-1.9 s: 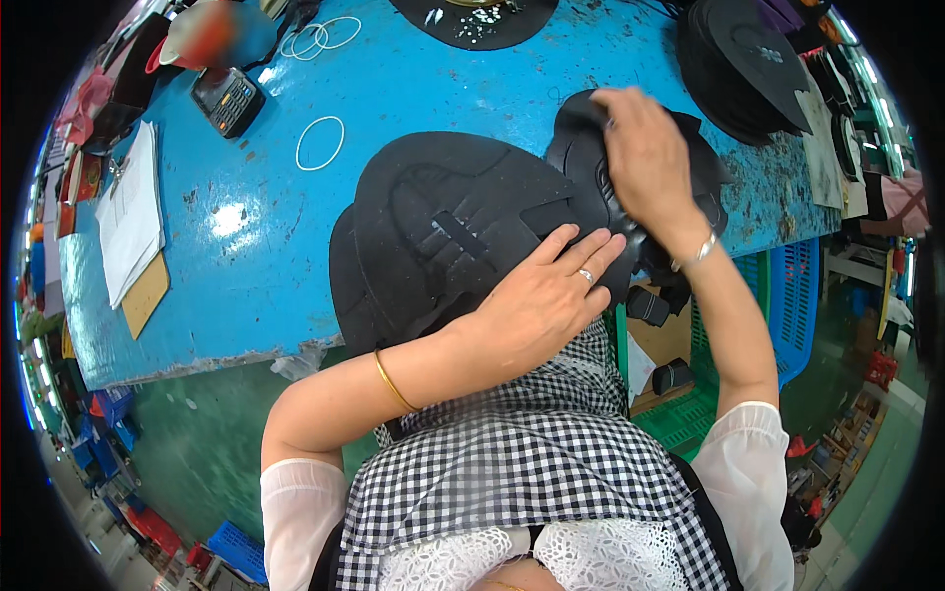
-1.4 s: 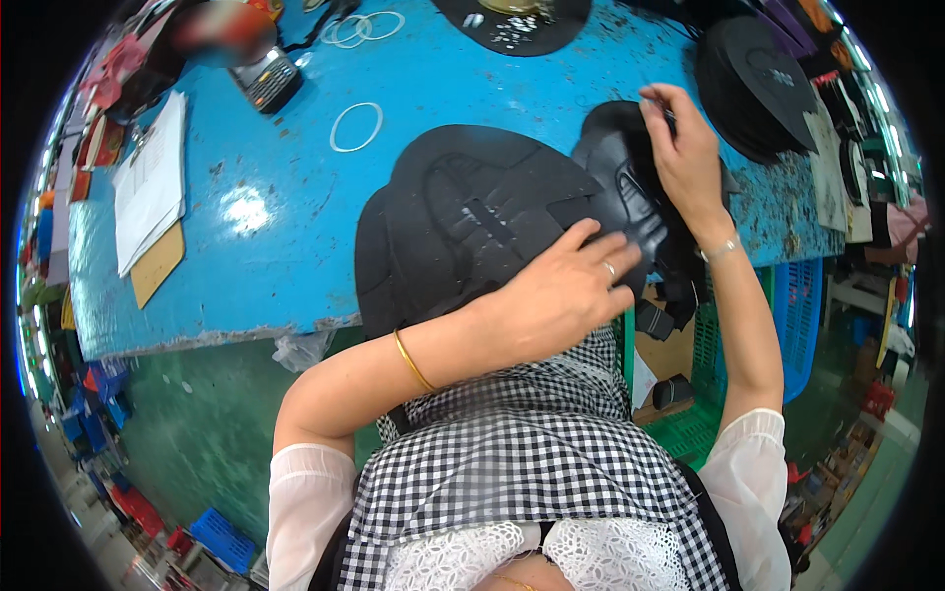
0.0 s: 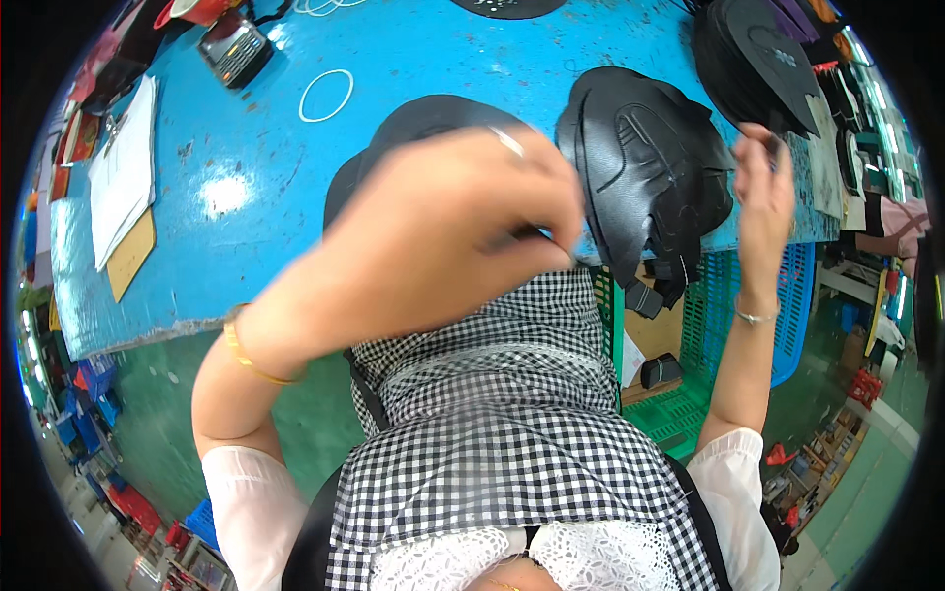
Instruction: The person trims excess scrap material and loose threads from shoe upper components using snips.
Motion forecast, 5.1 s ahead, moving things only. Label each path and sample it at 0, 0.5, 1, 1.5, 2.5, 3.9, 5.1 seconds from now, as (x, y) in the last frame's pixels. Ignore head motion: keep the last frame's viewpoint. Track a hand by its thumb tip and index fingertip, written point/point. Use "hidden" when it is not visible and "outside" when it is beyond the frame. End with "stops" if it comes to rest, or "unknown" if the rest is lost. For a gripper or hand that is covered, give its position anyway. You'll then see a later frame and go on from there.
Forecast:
blue-handled thread snips: (771, 148) (719, 85) (562, 163) (563, 160) (479, 172) hidden (479, 187)
long black fabric tape: (524, 233) (474, 223) (424, 213) (443, 207) (424, 165) (394, 187) (421, 169)
black shoe upper: (650, 170) (644, 163) (601, 115) (601, 115) (601, 115) hidden hidden
black shoe upper: (443, 121) (443, 121) (443, 121) (443, 121) (443, 121) (677, 131) (582, 122)
left hand: (537, 254)/(536, 242) (578, 274)/(581, 267) (402, 185)/(390, 176) (439, 224)/(433, 208) (401, 176)/(407, 169) (373, 194)/(366, 181) (413, 181)/(406, 171)
right hand: (751, 145)/(742, 127) (712, 92)/(715, 72) (552, 176)/(558, 176) (552, 182)/(558, 178) (474, 189)/(491, 158) (769, 163)/(736, 132) (488, 199)/(489, 182)

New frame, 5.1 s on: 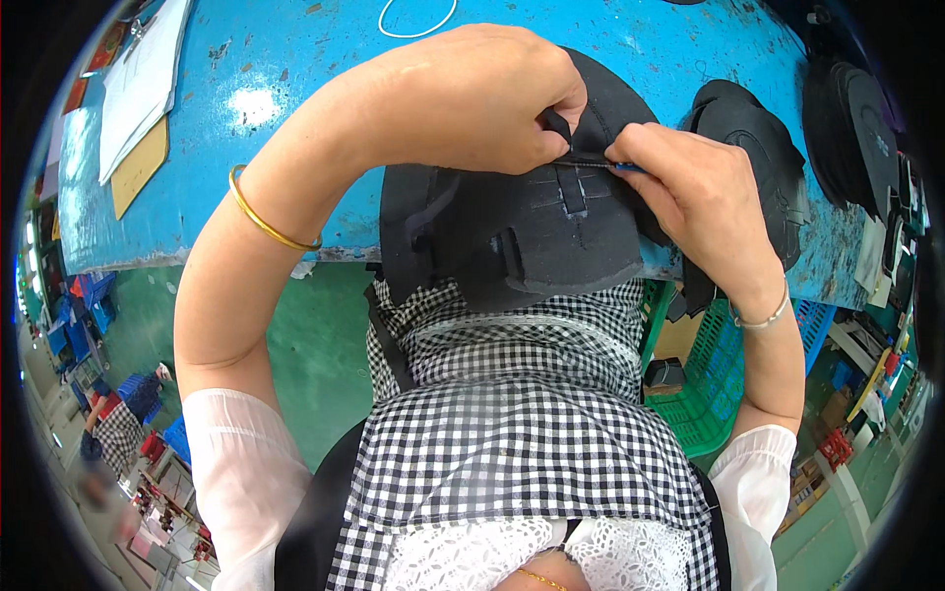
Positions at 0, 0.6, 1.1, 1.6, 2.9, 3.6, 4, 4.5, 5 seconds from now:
blue-handled thread snips: (614, 167) (609, 150) (638, 141) hidden (521, 177) (846, 253) (707, 115) (732, 134) (659, 136)
long black fabric tape: (557, 126) (555, 116) (549, 98) hidden (516, 362) (297, 144) (342, 118) (413, 84) (499, 57)
black shoe upper: (756, 160) (756, 160) (756, 160) (752, 190) (744, 199) hidden hidden hidden hidden
black shoe upper: (570, 185) (570, 185) (570, 185) (570, 185) (563, 140) (739, 185) (747, 186) (737, 186) (750, 161)
left hand: (545, 136)/(535, 121) (542, 127)/(544, 117) (546, 115)/(538, 109) (667, 347)/(675, 330) (535, 389)/(545, 373) (289, 155)/(280, 161) (672, 289)/(687, 280) (666, 285)/(681, 276) (450, 57)/(401, 55)
right hand: (620, 182)/(629, 166) (596, 157)/(627, 147) (637, 150)/(658, 129) (783, 144)/(779, 128) (551, 184)/(561, 149) (839, 236)/(827, 216) (723, 122)/(731, 111) (727, 135)/(731, 122) (650, 143)/(660, 116)

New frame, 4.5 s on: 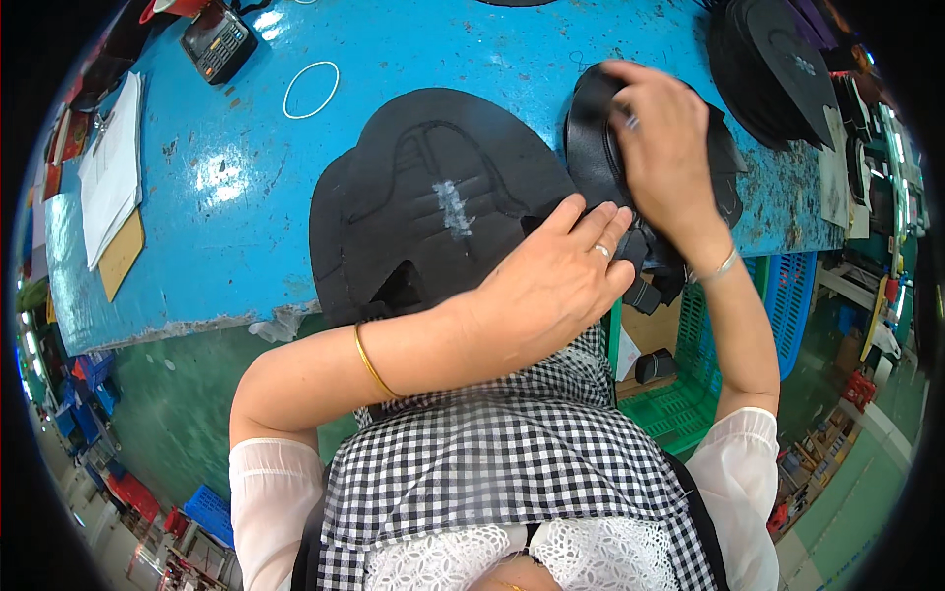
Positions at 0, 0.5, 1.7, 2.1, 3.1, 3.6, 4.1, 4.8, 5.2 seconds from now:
blue-handled thread snips: (623, 115) (535, 143) (500, 221) (482, 177) (642, 154) (708, 153) (515, 224) (501, 206) (486, 173)
long black fabric tape: (279, 180) (323, 144) (418, 168) (418, 160) (382, 101) (447, 193) (439, 189) (430, 161) (419, 155)
black shoe upper: (647, 165) (639, 136) (639, 136) (639, 136) hidden hidden hidden hidden hidden
black shoe upper: (450, 201) (450, 201) (450, 201) (450, 201) (633, 107) (576, 143) stops
left hand: (584, 282)/(598, 270) (287, 159)/(265, 163) (410, 181)/(397, 166) (411, 176)/(402, 168) (344, 123)/(350, 118) (441, 210)/(438, 200) (441, 224)/(442, 209) (427, 175)/(417, 160) (417, 171)/(402, 161)
right hand: (619, 118)/(620, 103) (528, 152)/(533, 124) (506, 219)/(512, 207) (468, 194)/(495, 164) (716, 145)/(699, 102) (699, 172)/(693, 158) (531, 231)/(532, 214) (507, 208)/(510, 192) (482, 184)/(504, 158)

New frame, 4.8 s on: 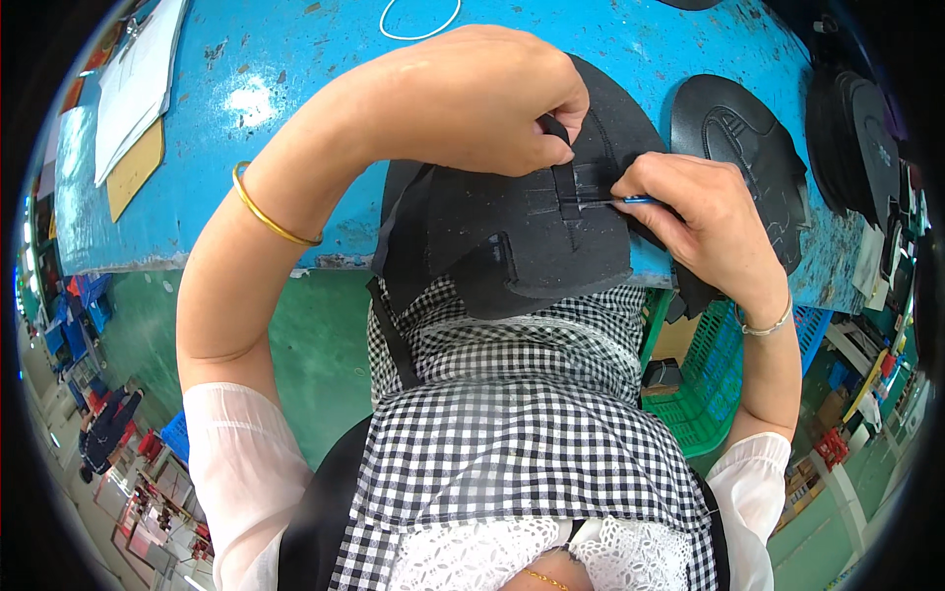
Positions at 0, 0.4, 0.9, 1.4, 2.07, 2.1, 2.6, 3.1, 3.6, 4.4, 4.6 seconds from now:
blue-handled thread snips: (620, 201) (616, 163) (607, 152) (520, 248) (688, 153) (681, 157) (576, 280) (802, 238) (814, 251) (794, 84) (715, 93)
long black fabric tape: (555, 130) (546, 120) (549, 119) (594, 14) (608, 32) (605, 32) (504, 39) (483, 32) (491, 40) (446, 254) (440, 253)
black shoe upper: (567, 192) (567, 192) (567, 192) (567, 192) (577, 191) (573, 189) (578, 182) (733, 167) (736, 172) (754, 199) (744, 195)
left hand: (548, 144)/(539, 124) (540, 137)/(524, 120) (550, 136)/(534, 121) (548, 12)/(549, 8) (539, 25)/(532, 21) (537, 26)/(530, 23) (468, 46)/(464, 50) (460, 37)/(459, 37) (465, 43)/(463, 46) (678, 278)/(685, 267) (672, 272)/(680, 261)
right hand: (624, 204)/(635, 190) (612, 174)/(635, 153) (592, 167)/(619, 149) (550, 241)/(549, 187) (654, 148)/(609, 144) (646, 152)/(604, 151) (584, 295)/(580, 232) (781, 235)/(750, 228) (804, 237)/(788, 234) (784, 96)/(789, 73) (740, 105)/(744, 75)

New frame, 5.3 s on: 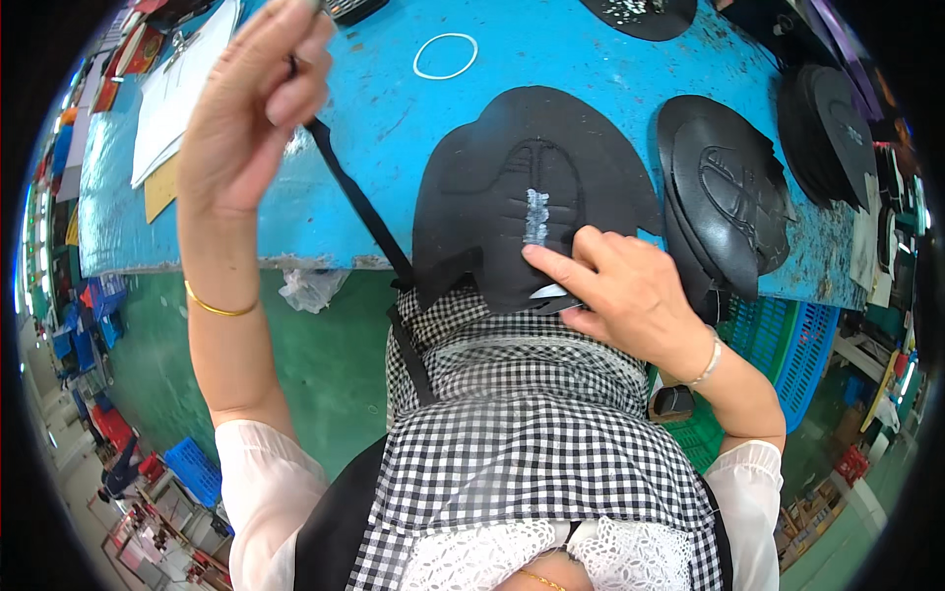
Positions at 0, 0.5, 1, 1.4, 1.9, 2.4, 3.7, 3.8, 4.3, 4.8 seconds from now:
blue-handled thread snips: (558, 298) (661, 185) (582, 252) (583, 237) (578, 201) (508, 264) (594, 216) (599, 221) (601, 173) (600, 186)
long black fabric tape: (328, 151) (537, 214) (543, 214) (540, 184) (537, 174) (553, 56) (544, 164) (545, 151) (542, 148) (529, 105)
left hand: (280, 18)/(310, 27) (535, 236)/(533, 225) (535, 218)/(530, 194) (524, 188)/(514, 170) (526, 182)/(525, 170) (534, 57)/(536, 64) (545, 172)/(526, 150) (540, 161)/(517, 144) (531, 156)/(514, 144) (536, 122)/(527, 126)
right hand: (576, 310)/(540, 255) (643, 192)/(645, 188) (598, 261)/(601, 249) (588, 245)/(598, 232) (574, 209)/(597, 190) (541, 272)/(536, 231) (610, 222)/(616, 208) (611, 220)/(619, 206) (597, 182)/(614, 164) (598, 203)/(604, 171)

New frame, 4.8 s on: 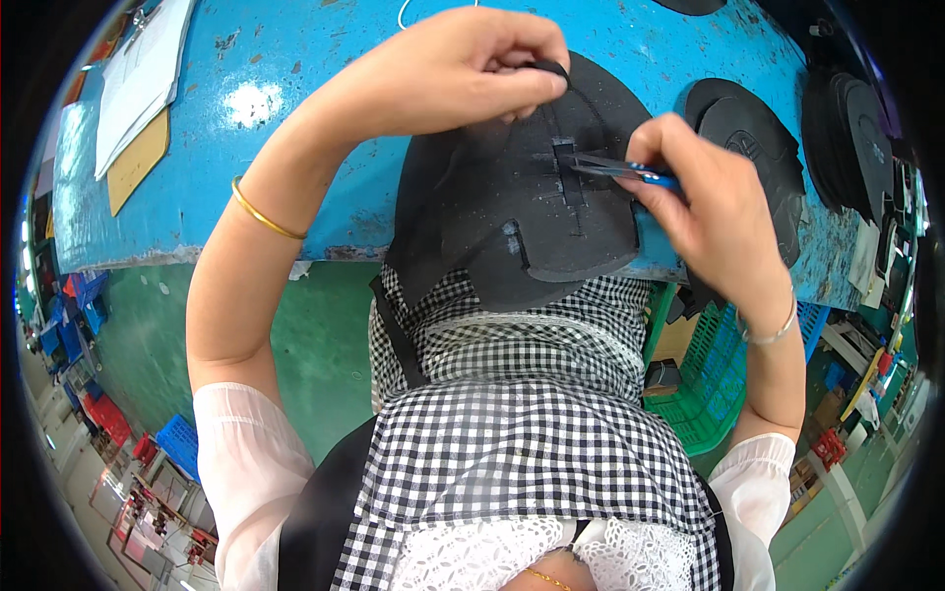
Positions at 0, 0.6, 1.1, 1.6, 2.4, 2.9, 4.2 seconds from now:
blue-handled thread snips: (623, 170) (783, 206) (849, 234) (608, 191) (593, 138) (818, 141) (766, 77)
long black fabric tape: (546, 69) (302, 110) (553, 151) (554, 140) (540, 114) (561, 103) hidden
black shoe upper: (567, 174) (624, 115) (747, 178) (747, 178) (747, 178) (747, 178) (755, 186)
left hand: (556, 90)/(542, 93) outside (558, 177)/(547, 162) (553, 151)/(550, 125) (525, 125)/(530, 110) (594, 142)/(595, 125) (689, 260)/(692, 257)
right hand: (619, 188)/(630, 154) (656, 158)/(657, 127) (845, 230)/(833, 210) (628, 195)/(637, 185) (593, 150)/(614, 123) (786, 145)/(778, 132) (760, 96)/(770, 71)

